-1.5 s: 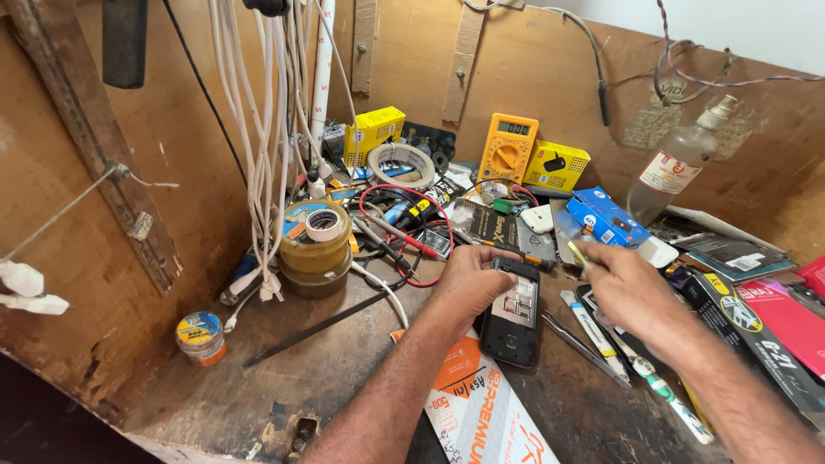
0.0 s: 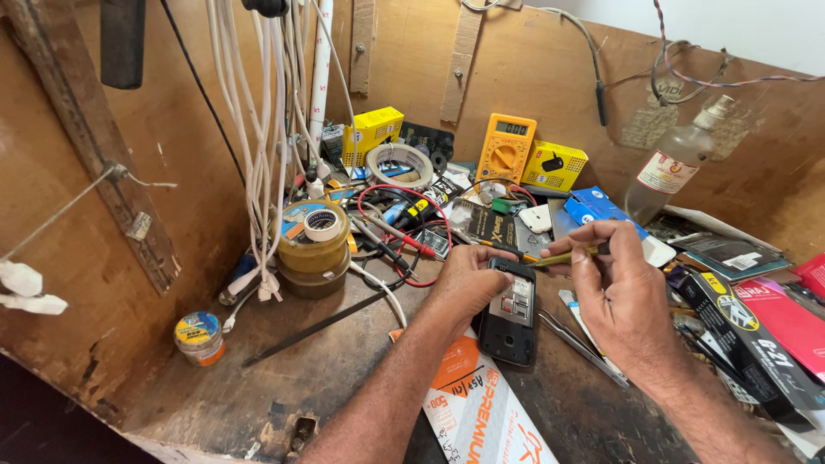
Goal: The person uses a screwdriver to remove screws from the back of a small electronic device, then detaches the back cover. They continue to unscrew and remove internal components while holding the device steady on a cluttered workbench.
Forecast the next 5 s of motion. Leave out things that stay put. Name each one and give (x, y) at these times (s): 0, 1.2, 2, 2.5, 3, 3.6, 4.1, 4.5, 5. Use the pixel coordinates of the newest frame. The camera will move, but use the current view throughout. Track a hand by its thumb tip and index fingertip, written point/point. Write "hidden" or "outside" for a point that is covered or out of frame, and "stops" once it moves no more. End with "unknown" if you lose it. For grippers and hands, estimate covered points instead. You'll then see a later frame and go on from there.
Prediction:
small yellow screwdriver: (563, 258) (556, 257) (554, 241) (546, 244) stops
right hand: (578, 254)/(581, 240) (571, 254)/(575, 243) (546, 238)/(567, 231) (542, 248)/(554, 227) (543, 244)/(559, 230) (535, 248)/(560, 234) (544, 250)/(552, 236) (538, 253)/(557, 240) (548, 258)/(556, 245)

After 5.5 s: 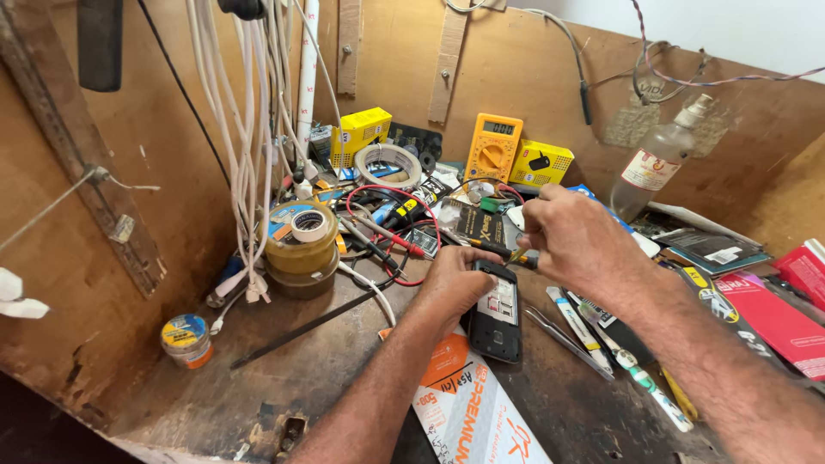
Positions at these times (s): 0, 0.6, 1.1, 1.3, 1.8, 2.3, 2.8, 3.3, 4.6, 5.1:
black mobile phone: (495, 311) (497, 309) (497, 310) (498, 308) (498, 308) (495, 311) (499, 306) (507, 293) (552, 268) (515, 272)
small yellow screwdriver: (530, 245) (536, 246) (537, 250) (538, 247) (532, 245) (527, 249) (570, 279) hidden hidden hidden
left hand: (491, 284)/(504, 261) (493, 284)/(505, 262) (496, 284)/(505, 263) (496, 285)/(507, 261) (499, 283)/(507, 261) (499, 283)/(506, 262) (509, 281)/(505, 249) (509, 261)/(502, 239) (536, 269)/(532, 252) (506, 270)/(496, 232)
right hand: (527, 243)/(535, 233) (534, 252)/(547, 241) (537, 257)/(547, 249) (536, 260)/(550, 247) (530, 256)/(547, 244) (524, 258)/(537, 244) (585, 292)/(595, 297) (562, 306)/(569, 297) (574, 280)/(548, 278) (554, 289)/(542, 266)

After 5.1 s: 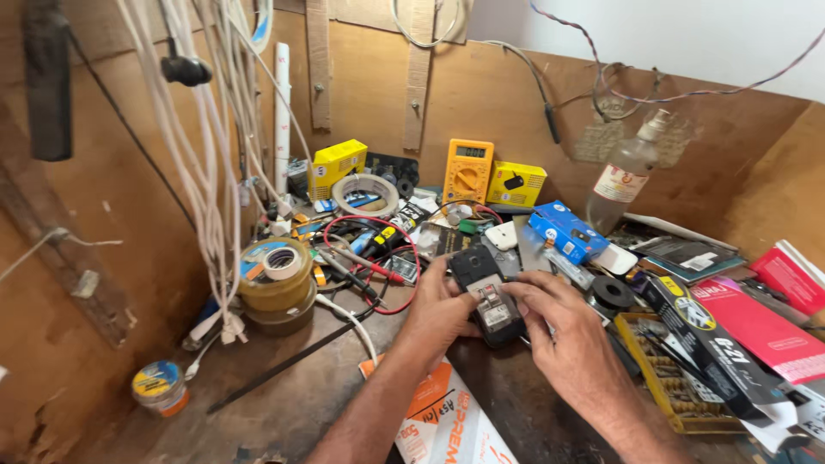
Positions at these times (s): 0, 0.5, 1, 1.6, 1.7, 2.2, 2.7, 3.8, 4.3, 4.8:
small red SIM card: hidden hidden hidden hidden hidden hidden (493, 314) hidden hidden (572, 328)
right hand: (524, 311)/(510, 289) (523, 315)/(499, 290) (519, 314)/(502, 295) (483, 346)/(486, 281) (483, 345)/(492, 278) (489, 346)/(512, 288) (514, 317)/(515, 309) (491, 322)/(507, 320) (527, 305)/(536, 293) (601, 302)/(607, 298)

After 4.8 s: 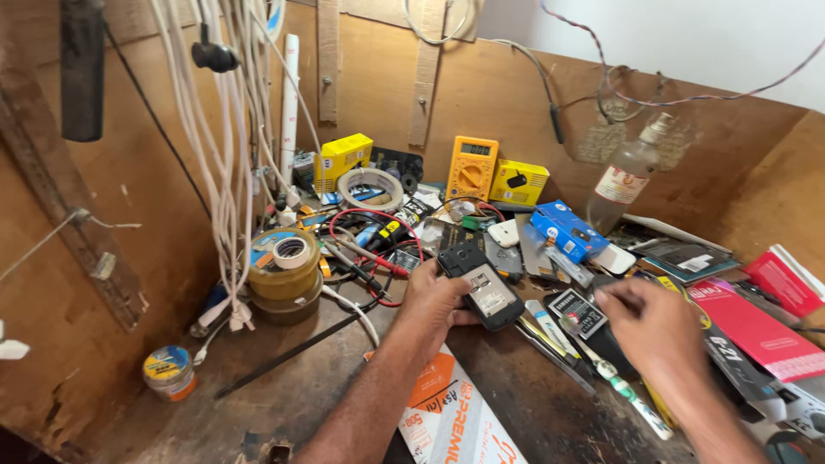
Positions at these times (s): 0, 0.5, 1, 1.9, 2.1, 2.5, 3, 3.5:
black mobile phone: (481, 285) (457, 277) stops
green and white toothbrush: (621, 387) (625, 384) (504, 302) (484, 298) (484, 298) (487, 297) (476, 311) (468, 311)
left hand: (472, 280)/(472, 262) (421, 249)/(464, 248) (416, 246)/(462, 245) (414, 248)/(460, 248) (414, 251)/(457, 250) (412, 251)/(456, 248) (413, 251)/(461, 250) (417, 251)/(471, 255)
right hand: (600, 299)/(606, 294) (593, 365)/(618, 365) (499, 298)/(495, 278) (475, 308)/(470, 283) (477, 301)/(474, 277) (479, 300)/(476, 274) (472, 318)/(465, 291) (466, 326)/(460, 296)

